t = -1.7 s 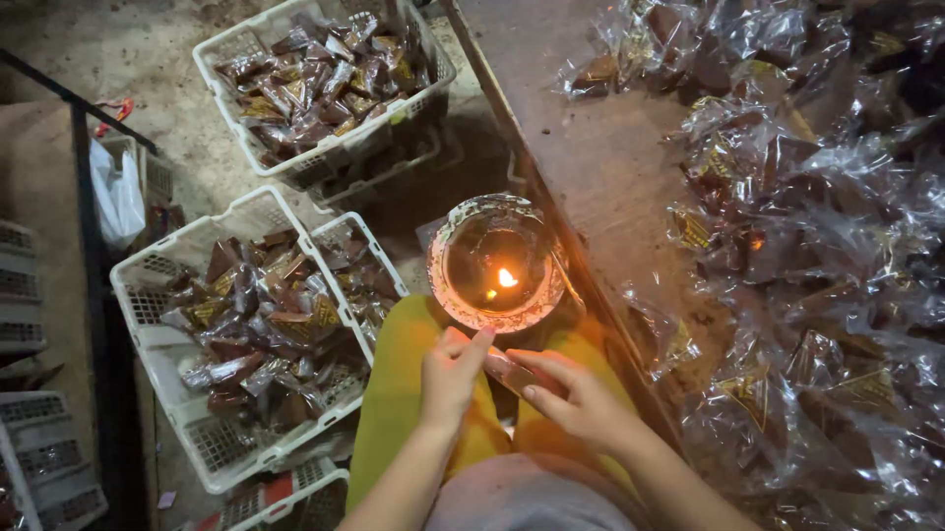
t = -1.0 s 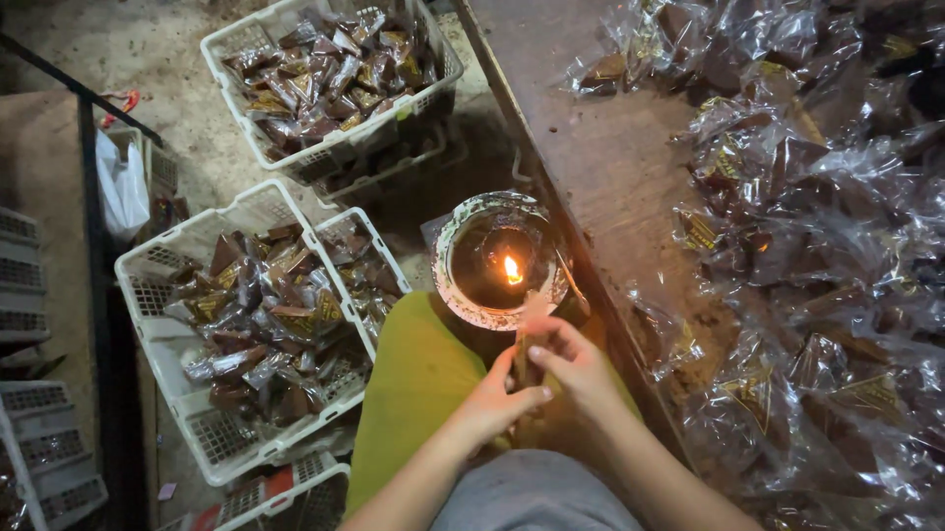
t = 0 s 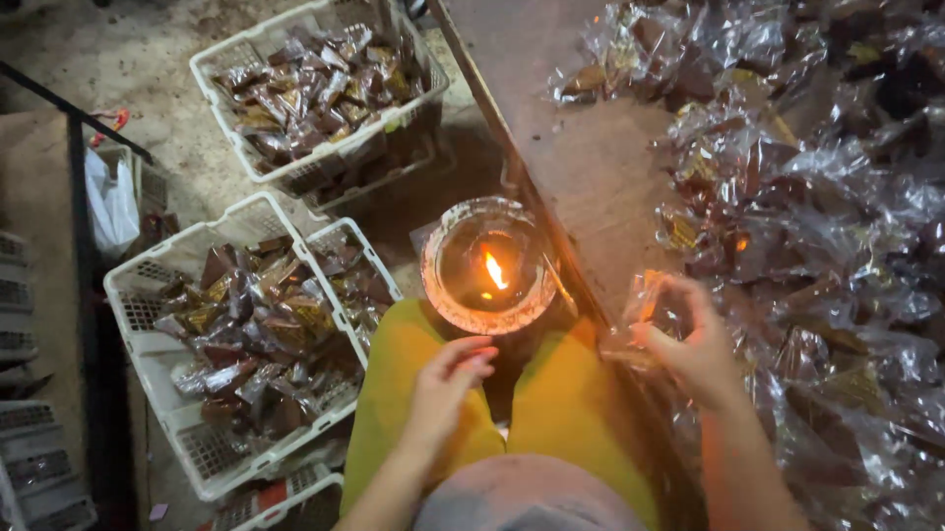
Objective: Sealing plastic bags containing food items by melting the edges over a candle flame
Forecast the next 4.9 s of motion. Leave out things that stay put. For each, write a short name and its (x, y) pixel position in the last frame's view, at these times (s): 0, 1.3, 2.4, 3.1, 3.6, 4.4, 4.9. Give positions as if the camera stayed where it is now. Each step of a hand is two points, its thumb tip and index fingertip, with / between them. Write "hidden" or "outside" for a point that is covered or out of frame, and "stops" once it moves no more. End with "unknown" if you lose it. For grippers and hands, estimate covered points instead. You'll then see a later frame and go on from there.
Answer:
brown triangular snack in clear bag: (644, 324) (521, 362) (346, 331) hidden hidden hidden hidden
brown triangular snack in clear bag: hidden hidden hidden (555, 335) (528, 371) (503, 368) (516, 329)
left hand: (480, 361)/(487, 343) (528, 378)/(532, 381) (373, 338)/(341, 310) (532, 348)/(519, 302) (514, 354)/(511, 355) (472, 334)/(479, 333) (530, 364)/(535, 366)
right hand: (639, 330)/(657, 285) (518, 371)/(514, 358) (647, 277)/(674, 258) (628, 368)/(644, 284) (574, 373)/(570, 370) (525, 385)/(534, 335) (529, 341)/(526, 317)

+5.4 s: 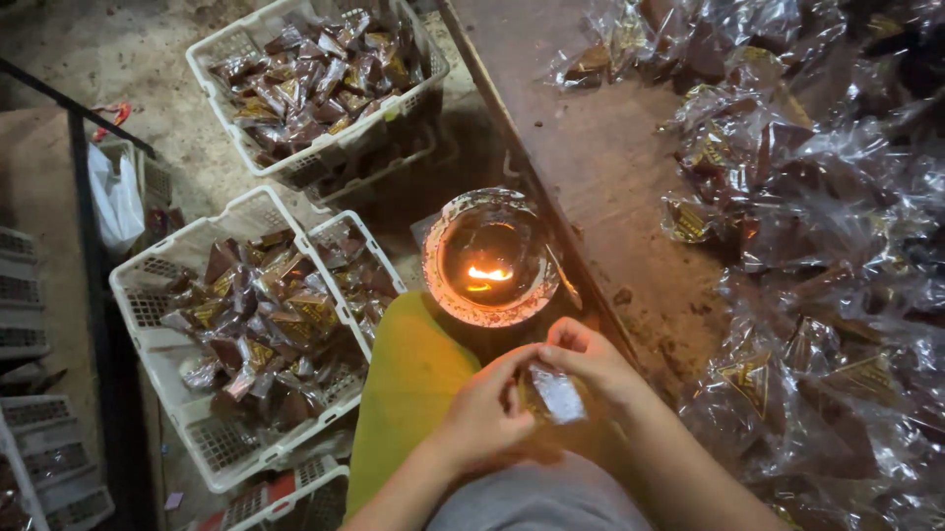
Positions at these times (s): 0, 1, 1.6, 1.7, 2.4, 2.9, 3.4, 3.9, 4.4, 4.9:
brown triangular snack in clear bag: hidden (582, 345) (543, 392) (539, 383) (514, 326) (496, 374) hidden hidden hidden hidden
brown triangular snack in clear bag: hidden hidden hidden hidden hidden hidden (657, 257) (523, 352) (512, 394) (509, 414)
left hand: (529, 413)/(548, 350) (551, 374)/(576, 340) (562, 403)/(560, 378) (552, 386)/(541, 386) (535, 353)/(529, 360) (489, 392)/(486, 332) (397, 356)/(401, 337) (524, 354)/(529, 339) (528, 411)/(528, 388) (481, 360)/(472, 356)
right hand: (542, 352)/(553, 351) (611, 354)/(608, 360) (552, 378)/(551, 360) (574, 366)/(581, 347) (507, 299)/(514, 315) (540, 322)/(562, 336) (653, 235)/(658, 257) (540, 412)/(516, 424) (540, 415)/(549, 415) (567, 420)/(541, 347)

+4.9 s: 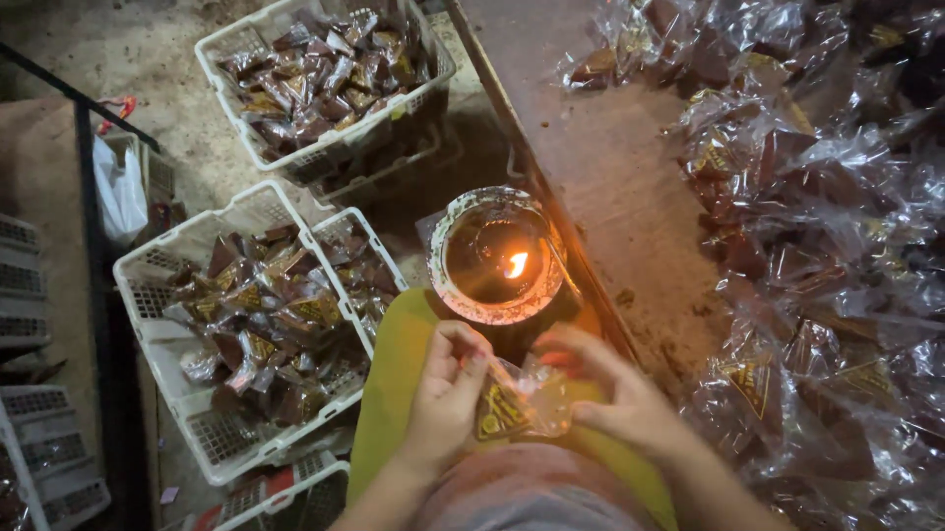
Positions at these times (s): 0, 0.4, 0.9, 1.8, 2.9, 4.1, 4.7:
brown triangular snack in clear bag: (512, 404) (505, 401) (531, 386) (507, 363) (513, 356) hidden hidden
brown triangular snack in clear bag: (747, 383) (747, 383) (747, 383) (747, 383) (747, 383) (653, 358) (553, 379)
left hand: (485, 351)/(476, 346) (465, 348)/(454, 337) (538, 419)/(542, 354) (479, 332)/(464, 364) (497, 339)/(510, 324) (573, 361)/(577, 331) (523, 340)/(521, 350)
right hand: (570, 409)/(545, 340) (580, 371)/(564, 309) (556, 373)/(552, 392) (515, 383)/(513, 355) (532, 373)/(516, 381) (705, 387)/(682, 370) (614, 382)/(604, 387)

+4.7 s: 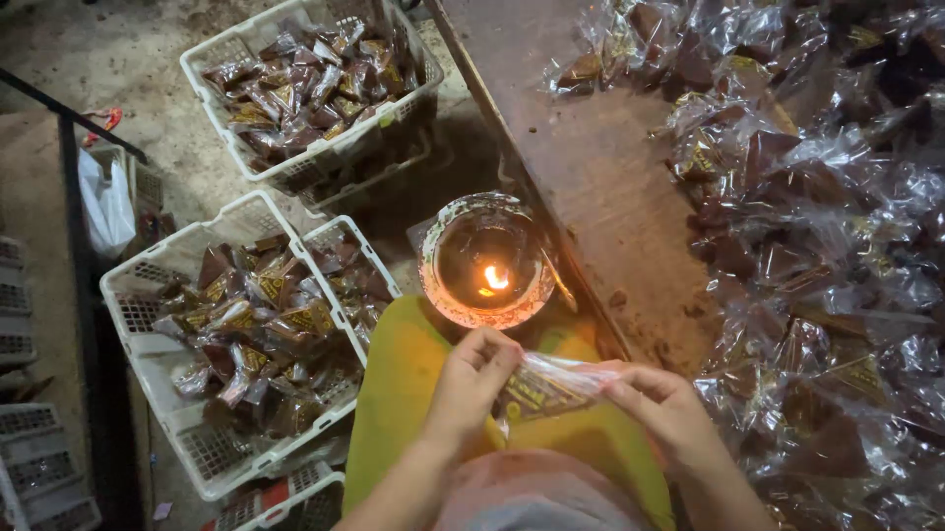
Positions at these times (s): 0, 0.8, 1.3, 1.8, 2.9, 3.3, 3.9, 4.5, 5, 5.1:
brown triangular snack in clear bag: (546, 386) (510, 330) (520, 359) (436, 343) (271, 320) stops
brown triangular snack in clear bag: hidden hidden hidden hidden (563, 367) (539, 378) (505, 407) (502, 366) (517, 315) (528, 307)
left hand: (516, 346)/(514, 356) (485, 321)/(492, 312) (532, 386)/(531, 350) (454, 352)/(424, 316) (565, 370)/(564, 340) (548, 419)/(547, 352) (490, 351)/(496, 380) (514, 364)/(535, 359) (444, 312)/(451, 332) (448, 317)/(458, 330)
right hand: (608, 386)/(598, 392) (528, 358)/(543, 333) (526, 346)/(523, 343) (632, 316)/(640, 318) (542, 456)/(522, 424) (548, 419)/(529, 408) (543, 409)/(544, 428) (515, 406)/(541, 318) (533, 339)/(531, 315) (530, 325)/(533, 302)

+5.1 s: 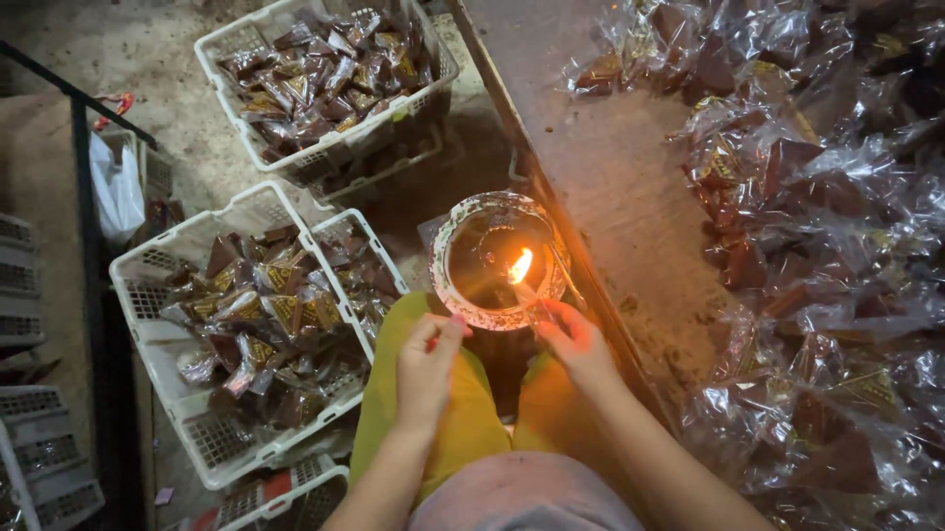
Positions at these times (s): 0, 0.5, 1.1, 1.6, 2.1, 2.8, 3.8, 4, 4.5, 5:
brown triangular snack in clear bag: (537, 310) (519, 358) hidden hidden hidden hidden hidden hidden hidden hidden
brown triangular snack in clear bag: (740, 342) (740, 342) (739, 346) (567, 387) (560, 404) (545, 381) (506, 325) (525, 338) hidden hidden
brown triangular snack in clear bag: hidden hidden hidden hidden hidden hidden hidden hidden (711, 279) (569, 388)
left hand: (459, 318)/(468, 331) (523, 381)/(516, 328) (329, 353)/(302, 342) (572, 413)/(553, 351) (558, 412)/(551, 401) (555, 385)/(566, 382) (482, 343)/(477, 301) (504, 345)/(497, 314) (310, 347)/(285, 340) (548, 391)/(553, 385)
right hand: (539, 327)/(542, 304) (552, 356)/(544, 364) (728, 357)/(741, 323) (588, 371)/(593, 370) (572, 411)/(568, 392) (545, 379)/(543, 358) (520, 322)/(524, 328) (553, 316)/(551, 330) (694, 287)/(720, 289) (569, 391)/(591, 362)

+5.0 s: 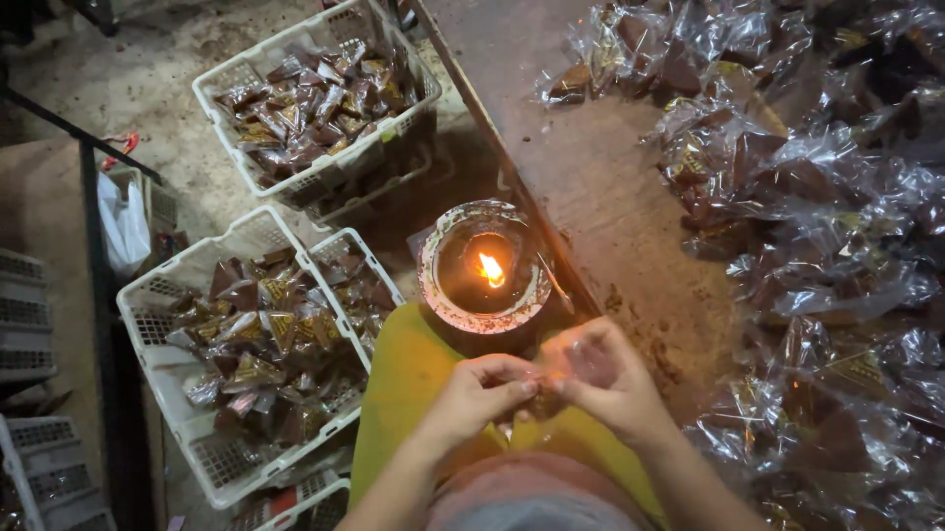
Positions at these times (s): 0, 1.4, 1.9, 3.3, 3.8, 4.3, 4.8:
brown triangular snack in clear bag: (554, 381) (511, 334) (507, 358) hidden hidden hidden hidden
brown triangular snack in clear bag: hidden hidden hidden (529, 360) (507, 338) (476, 333) (245, 364)
left hand: (535, 386)/(540, 380) (529, 361)/(526, 363) (493, 373)/(501, 339) (551, 364)/(527, 367) (496, 355)/(503, 345) (459, 337)/(446, 317) (247, 367)/(209, 360)
right hand: (553, 383)/(572, 353) (508, 313)/(504, 313) (513, 349)/(548, 361) (536, 359)/(530, 341) (506, 304)/(503, 312) (583, 340)/(577, 336) (916, 370)/(902, 366)

